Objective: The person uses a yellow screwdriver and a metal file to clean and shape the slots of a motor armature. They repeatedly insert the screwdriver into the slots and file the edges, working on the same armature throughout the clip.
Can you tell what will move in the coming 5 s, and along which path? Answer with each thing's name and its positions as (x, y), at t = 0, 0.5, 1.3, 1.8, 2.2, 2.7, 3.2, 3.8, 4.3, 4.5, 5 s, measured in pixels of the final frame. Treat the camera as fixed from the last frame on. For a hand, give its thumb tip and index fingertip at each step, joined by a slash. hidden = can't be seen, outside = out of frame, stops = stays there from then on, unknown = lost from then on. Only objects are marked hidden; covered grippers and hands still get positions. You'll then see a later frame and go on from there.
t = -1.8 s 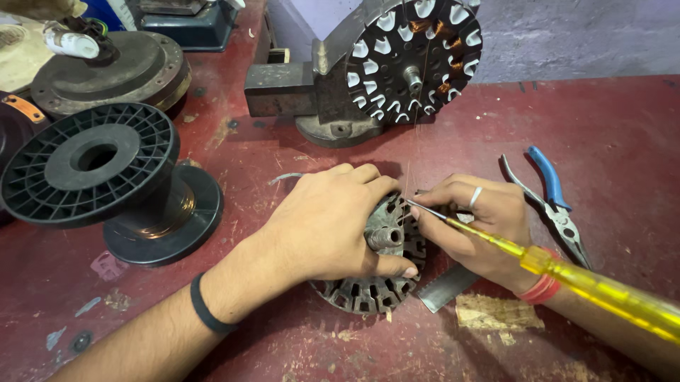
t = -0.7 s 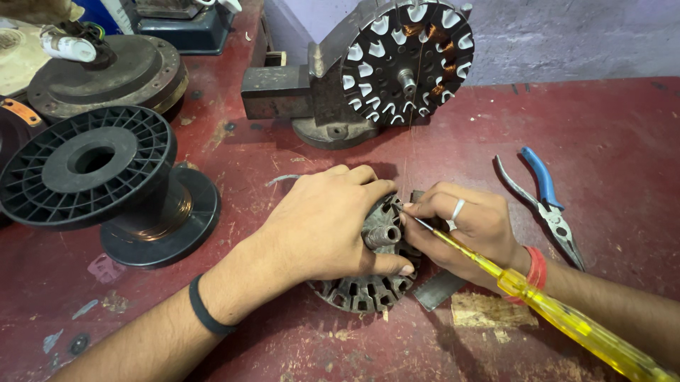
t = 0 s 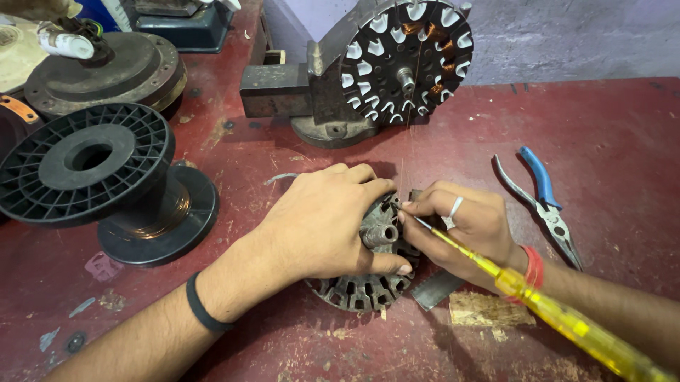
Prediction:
yellow screwdriver: (510, 283) (516, 282) (522, 291) (523, 276) (518, 283) (514, 287) (514, 281) (525, 277) (516, 300) (517, 295) (519, 286)
right hand: (405, 217)/(411, 209) (404, 223)/(410, 214) (409, 235)/(407, 225) (410, 227)/(410, 218) (406, 230)/(405, 221) (403, 232)/(404, 224) (401, 230)/(401, 222) (409, 218)/(413, 214) (402, 234)/(408, 231) (406, 235)/(407, 228) (406, 229)/(409, 221)

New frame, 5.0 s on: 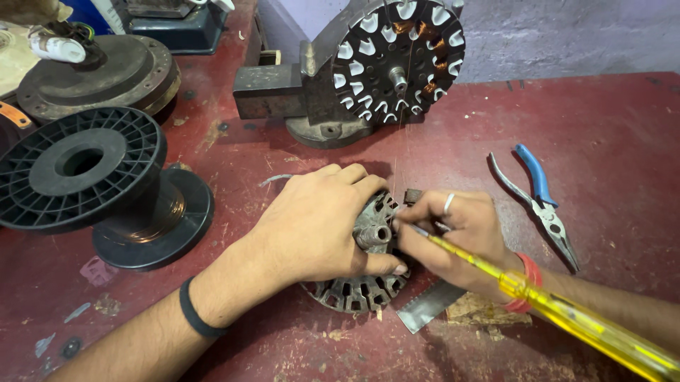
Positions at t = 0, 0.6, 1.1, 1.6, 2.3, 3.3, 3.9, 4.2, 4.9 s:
yellow screwdriver: (513, 285) (523, 288) (536, 206) (509, 136) (481, 132) (492, 130) (493, 129) (507, 127) (488, 125)
right hand: (401, 229)/(403, 221) (403, 232)/(412, 225) (415, 198)/(412, 183) (416, 191)/(413, 202) (393, 204)/(402, 210) (397, 196)/(406, 211) (400, 194)/(404, 208) (407, 187)/(411, 202) (398, 195)/(402, 208)

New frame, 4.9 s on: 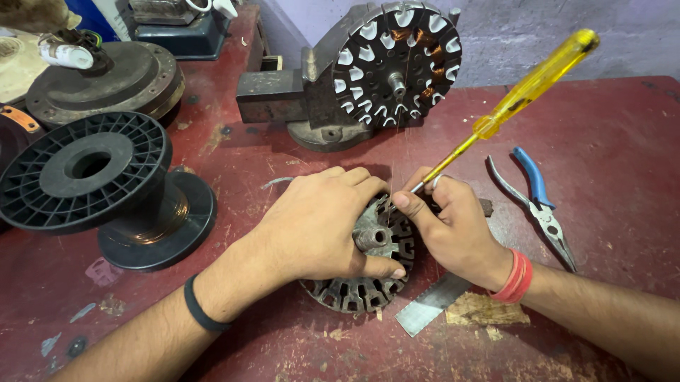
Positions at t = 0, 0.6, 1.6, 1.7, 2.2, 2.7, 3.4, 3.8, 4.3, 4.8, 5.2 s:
yellow screwdriver: (486, 127) (490, 126) (477, 122) (476, 120) (471, 124) (513, 154) (502, 135) (517, 160) (534, 260) (529, 261) (529, 272)
right hand: (398, 196)/(402, 209) (399, 195)/(404, 206) (397, 198)/(402, 208) (398, 196)/(401, 206) (395, 201)/(400, 211) (409, 213)/(406, 209) (406, 206)/(408, 204) (407, 216)/(409, 213) (411, 234)/(413, 224) (404, 227)/(412, 220) (402, 229)/(415, 223)

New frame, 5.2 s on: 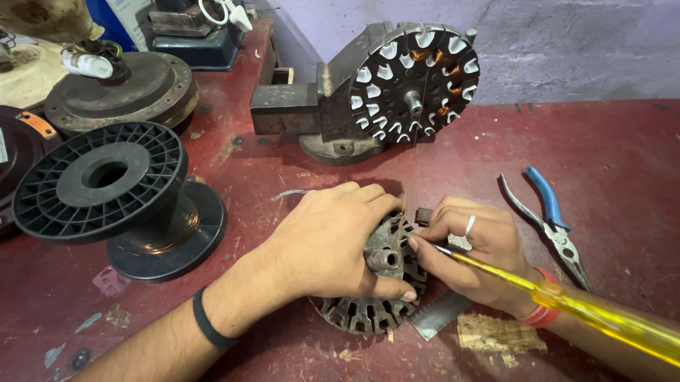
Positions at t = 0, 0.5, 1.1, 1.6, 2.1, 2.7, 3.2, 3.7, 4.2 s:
yellow screwdriver: (546, 294) (545, 297) (541, 290) (535, 302) (531, 321) (523, 324) (522, 333) (538, 333) (535, 296)
right hand: (415, 245)/(428, 240) (412, 246)/(425, 240) (411, 243)/(426, 239) (409, 242)/(421, 242) (407, 252)/(422, 252) (403, 246)/(420, 249) (405, 251)/(426, 256) (407, 251)/(423, 253) (417, 231)/(431, 234)

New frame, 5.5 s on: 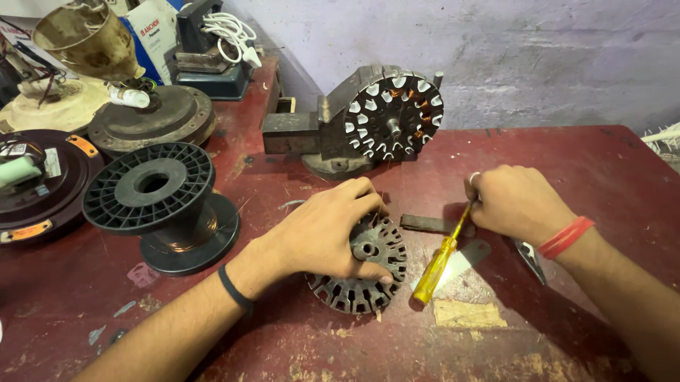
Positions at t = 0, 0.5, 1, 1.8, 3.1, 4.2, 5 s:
flat serrated metal blade: (459, 263) (452, 272) (446, 303) (423, 209) (388, 283) (409, 276) (409, 267)
left hand: (387, 282)/(382, 215) (372, 293)/(368, 210) (375, 294)/(367, 214) (379, 290)/(371, 216) (379, 293)/(365, 218) (379, 292)/(364, 217) (380, 292)/(378, 213)
right hand: (475, 207)/(481, 202) (485, 282)/(462, 247) (470, 309)/(446, 282) (430, 202)/(440, 150) (389, 289)/(379, 260) (397, 275)/(394, 256) (403, 275)/(394, 253)

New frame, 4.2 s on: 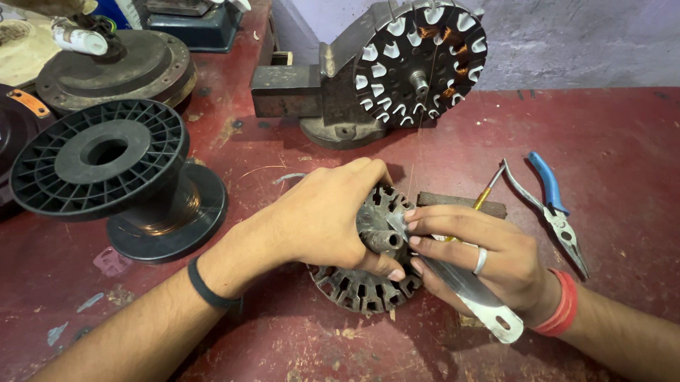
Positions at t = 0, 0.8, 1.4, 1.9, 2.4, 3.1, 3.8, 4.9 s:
flat serrated metal blade: (458, 278) (461, 269) (460, 275) (470, 276) (432, 278) (438, 284) (439, 275) (452, 289)
left hand: (397, 281)/(378, 191) (398, 281)/(395, 187) (397, 283)/(397, 196) (397, 280)/(388, 193) (401, 278)/(386, 186) (402, 277)/(389, 182) (401, 277)/(389, 192) (396, 280)/(391, 197)
right hand: (419, 261)/(416, 240) (425, 261)/(417, 237) (426, 259)/(421, 241) (424, 248)/(417, 229) (423, 252)/(412, 223) (418, 252)/(415, 227) (417, 255)/(411, 228) (418, 261)/(417, 238)

